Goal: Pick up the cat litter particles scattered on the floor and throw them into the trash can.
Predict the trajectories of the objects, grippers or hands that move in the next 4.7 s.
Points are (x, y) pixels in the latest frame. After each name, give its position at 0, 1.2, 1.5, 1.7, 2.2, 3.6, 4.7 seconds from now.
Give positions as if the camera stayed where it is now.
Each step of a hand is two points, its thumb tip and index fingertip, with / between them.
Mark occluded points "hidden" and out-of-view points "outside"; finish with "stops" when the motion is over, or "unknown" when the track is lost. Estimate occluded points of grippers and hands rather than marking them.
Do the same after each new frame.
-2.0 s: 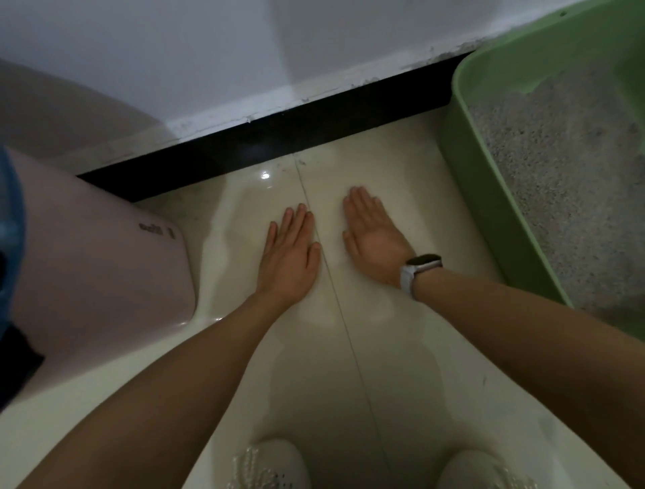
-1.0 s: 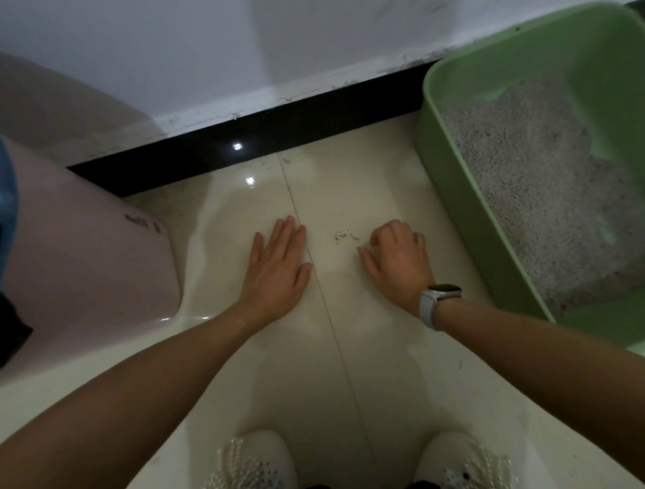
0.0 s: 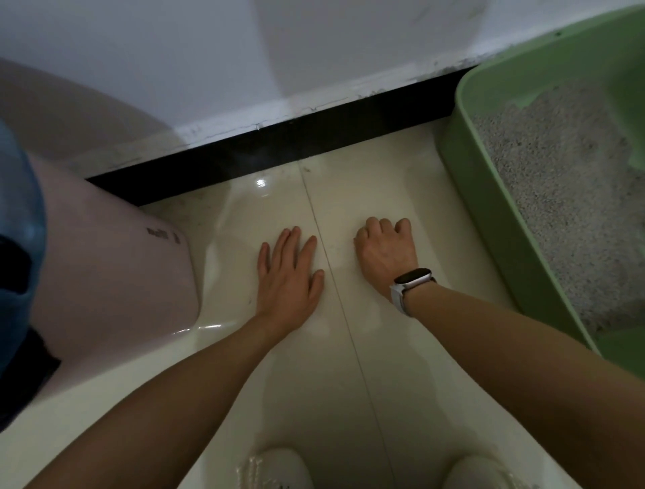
pinch of cat litter particles: hidden (403, 249) (392, 251) (379, 252) (373, 223) hidden hidden
pinch of cat litter particles: hidden (376, 250) (375, 250) (354, 236) (340, 201) hidden hidden
left hand: (320, 269)/(309, 243) (371, 242)/(366, 239) (367, 238)/(362, 239) (348, 233)/(346, 235) (334, 197)/(333, 201) outside (358, 252)/(345, 229)
right hand: (376, 247)/(373, 258) (408, 238)/(408, 249) (397, 245)/(396, 248) (385, 247)/(386, 250) (380, 218)/(376, 219) outside (366, 242)/(365, 244)

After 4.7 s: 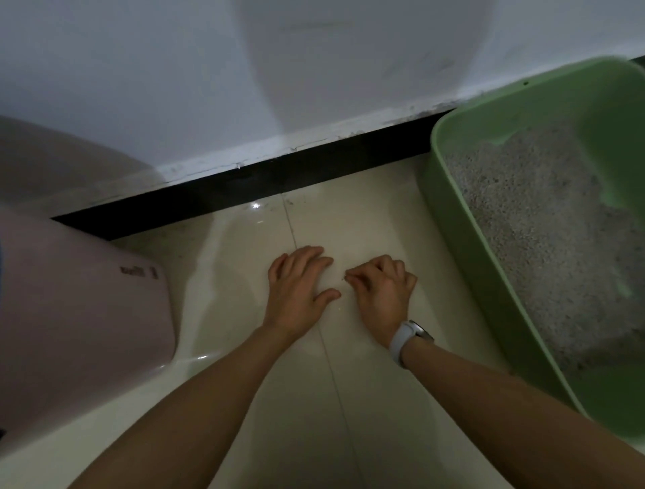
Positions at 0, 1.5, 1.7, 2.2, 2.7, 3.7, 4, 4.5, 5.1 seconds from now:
pinch of cat litter particles: (344, 278) (358, 299) (357, 303) (365, 245) outside hidden hidden hidden hidden
left hand: (339, 287)/(327, 262) (337, 272)/(329, 274) (331, 278)/(323, 280) (321, 225)/(317, 227) outside (311, 319)/(298, 274) (323, 342)/(313, 301) (301, 326)/(308, 301) (302, 325)/(309, 299)
right hand: (348, 276)/(347, 278) (362, 293)/(362, 298) (367, 299)/(364, 306) (367, 239)/(366, 245) outside (397, 314)/(398, 303) (367, 340)/(384, 316) (331, 303)/(356, 274) (347, 314)/(338, 290)

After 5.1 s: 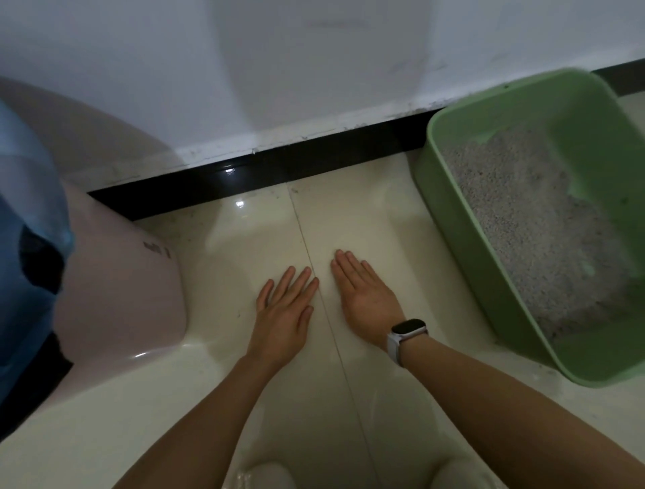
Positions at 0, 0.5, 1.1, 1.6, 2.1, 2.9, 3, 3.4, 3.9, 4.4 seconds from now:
pinch of cat litter particles: (348, 277) (348, 277) (348, 277) (348, 277) (348, 277) (336, 274) (339, 276) (349, 277) (340, 273) (326, 269)
left hand: (308, 303)/(314, 280) (308, 302)/(313, 279) (308, 303)/(314, 280) (309, 303)/(315, 280) (309, 302)/(314, 279) (311, 301)/(314, 281) (319, 294)/(317, 278) (338, 274)/(331, 267) (332, 267)/(327, 269) (299, 274)/(295, 277)
right hand: (351, 292)/(340, 273) (377, 288)/(378, 270) (356, 275)/(368, 243) (341, 283)/(352, 268) (344, 284)/(351, 271) (347, 274)/(347, 280) (356, 276)/(355, 279) (359, 278)/(359, 281) (348, 277)/(351, 280) (342, 267)/(345, 271)

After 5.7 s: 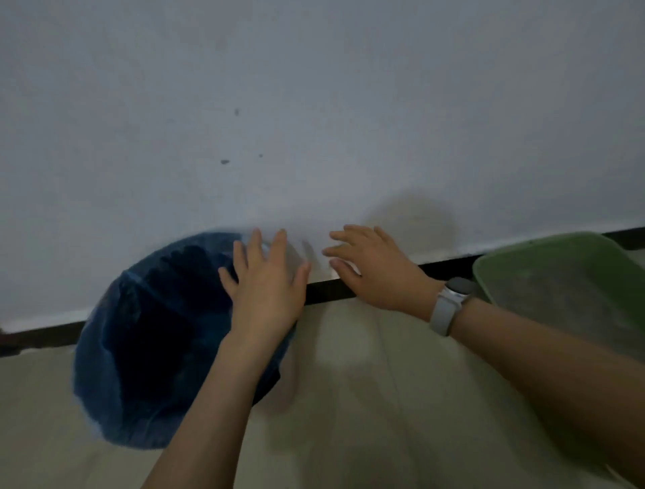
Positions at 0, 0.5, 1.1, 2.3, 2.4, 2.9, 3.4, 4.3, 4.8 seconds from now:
left hand: (304, 258)/(278, 223) outside outside outside outside/(592, 488) outside/(551, 439) outside outside outside
right hand: (330, 256)/(320, 245) outside outside outside outside outside outside outside outside

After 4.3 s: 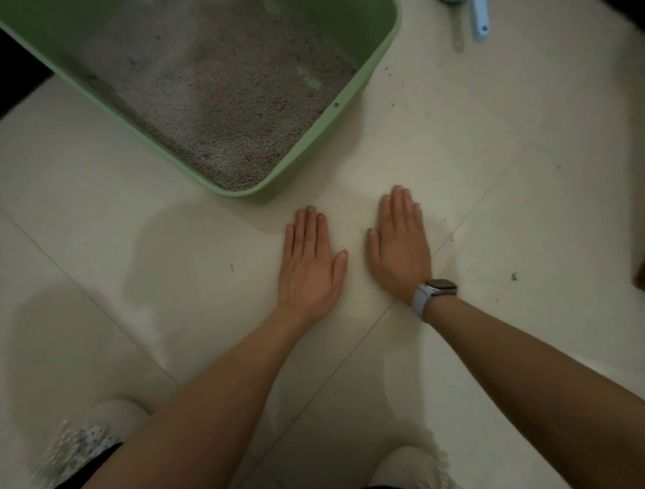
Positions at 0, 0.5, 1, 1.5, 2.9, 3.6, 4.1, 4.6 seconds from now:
left hand: (339, 249)/(315, 218) (315, 263)/(291, 230) (314, 297)/(290, 259) (343, 343)/(321, 293) (389, 379)/(409, 339) (339, 281)/(336, 241) (291, 273)/(275, 239) (269, 290)/(242, 256)
right hand: (373, 227)/(387, 199) (430, 232)/(449, 203) (429, 295)/(449, 262) (486, 304)/(513, 275) (479, 315)/(492, 279) (394, 290)/(409, 254) (328, 266)/(324, 232) (324, 293)/(314, 267)

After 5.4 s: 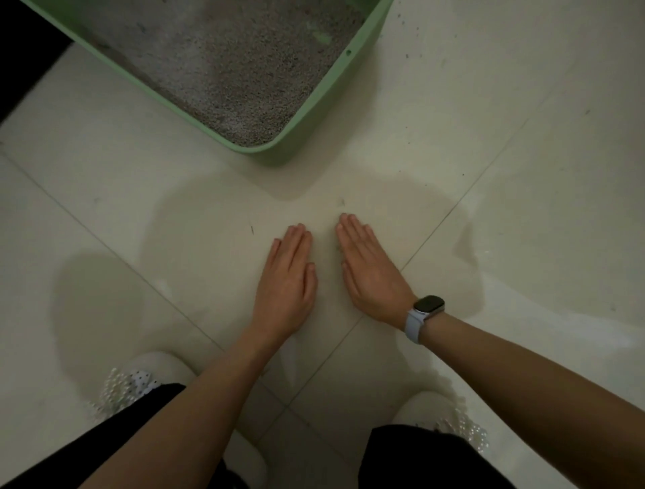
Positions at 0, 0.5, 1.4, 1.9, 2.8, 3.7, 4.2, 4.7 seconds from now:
bunch of gray cat litter particles: hidden (354, 243) (360, 239) (421, 235) (418, 224) hidden hidden hidden
small clump of litter and lint: hidden hidden hidden (359, 242) (365, 244) (121, 81) hidden hidden
left hand: (309, 260)/(304, 233) (307, 261)/(297, 231) (324, 266)/(313, 239) (363, 261)/(349, 228) (365, 241)/(361, 238) (107, 78)/(118, 105) unknown
right hand: (342, 254)/(341, 224) (349, 242)/(382, 251) (372, 234)/(374, 244) (420, 224)/(420, 246) (416, 225)/(418, 247) (210, 73)/(247, 117) unknown

